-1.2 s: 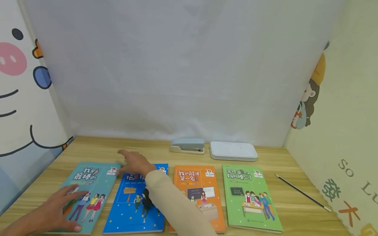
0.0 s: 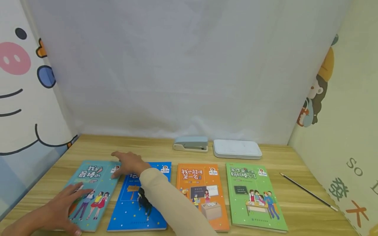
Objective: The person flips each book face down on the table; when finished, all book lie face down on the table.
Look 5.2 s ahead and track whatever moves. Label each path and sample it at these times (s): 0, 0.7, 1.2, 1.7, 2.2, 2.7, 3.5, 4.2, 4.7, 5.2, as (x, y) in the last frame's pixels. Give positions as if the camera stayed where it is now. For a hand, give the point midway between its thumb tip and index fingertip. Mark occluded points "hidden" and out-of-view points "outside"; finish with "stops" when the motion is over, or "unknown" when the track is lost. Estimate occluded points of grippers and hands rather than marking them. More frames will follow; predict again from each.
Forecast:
teal book: (86, 193) (86, 193) (86, 193) (88, 192) (87, 190) (92, 183) (98, 168) (102, 163) (96, 160) (89, 156)
left hand: (92, 201) (92, 201) (93, 202) (93, 201) (93, 200) (98, 193) (97, 182) (93, 174) (85, 168) (74, 163)
right hand: (113, 162) (112, 164) (111, 163) (114, 158) (115, 154) (119, 148) (126, 139) (127, 137) (125, 133) (127, 124)

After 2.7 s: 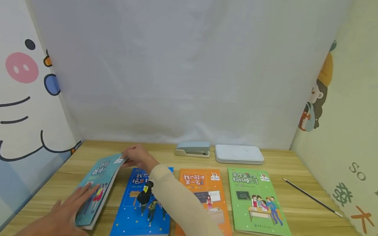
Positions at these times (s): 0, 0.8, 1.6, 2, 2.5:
teal book: (96, 188) (102, 173) (106, 168) (101, 165) (94, 161)
left hand: (101, 198) (100, 187) (97, 179) (89, 173) (78, 168)
right hand: (122, 153) (129, 144) (130, 142) (128, 138) (130, 129)

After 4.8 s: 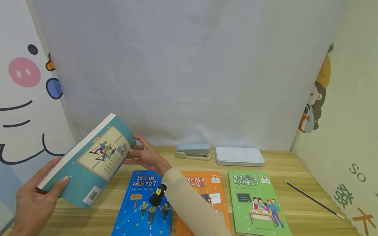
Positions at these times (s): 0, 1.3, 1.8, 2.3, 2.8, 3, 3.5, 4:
teal book: (93, 162) (95, 173) (96, 177) (95, 179) (92, 184) (91, 185) (90, 190) (88, 195)
left hand: (69, 164) (80, 171) (80, 174) (79, 176) (79, 179) (79, 182) (76, 189) (78, 196)
right hand: (130, 142) (130, 151) (131, 151) (131, 152) (129, 155) (128, 156) (125, 161) (125, 165)

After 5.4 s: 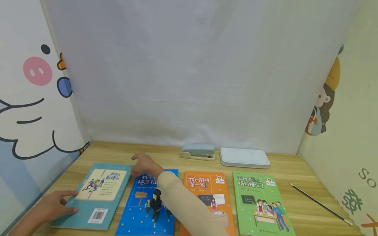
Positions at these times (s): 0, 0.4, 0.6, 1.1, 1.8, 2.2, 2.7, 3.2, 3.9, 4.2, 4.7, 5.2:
blue book: (149, 202) (149, 202) (149, 202) (149, 202) (149, 202) (149, 202) (150, 201) (151, 201) (151, 199) (152, 198) (151, 193) (152, 185)
right hand: (133, 162) (143, 156) (150, 156) (162, 159) (168, 165) (166, 167) (165, 168) (165, 166) (165, 166) (165, 164) (168, 160) (170, 154)

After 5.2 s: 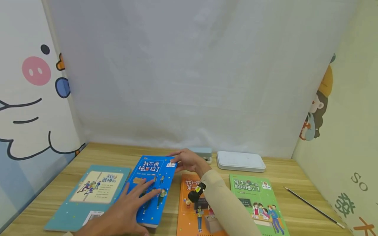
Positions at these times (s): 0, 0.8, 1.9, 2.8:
blue book: (149, 187) (149, 173) (140, 178) (143, 169)
left hand: (159, 204) (157, 184) (142, 167) (131, 156)
right hand: (167, 156) (169, 150) (165, 148) (172, 146)

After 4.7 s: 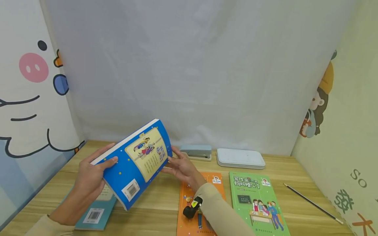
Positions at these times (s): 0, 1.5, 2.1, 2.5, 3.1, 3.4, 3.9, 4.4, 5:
blue book: (135, 164) (144, 170) (143, 173) (143, 174) (147, 170) (148, 173) (148, 180) (147, 190) (145, 196)
left hand: (118, 148) (130, 146) (132, 154) (131, 156) (131, 157) (132, 160) (133, 171) (134, 183) (133, 190)
right hand: (166, 148) (173, 151) (172, 153) (172, 152) (174, 151) (173, 156) (172, 161) (171, 167) (167, 173)

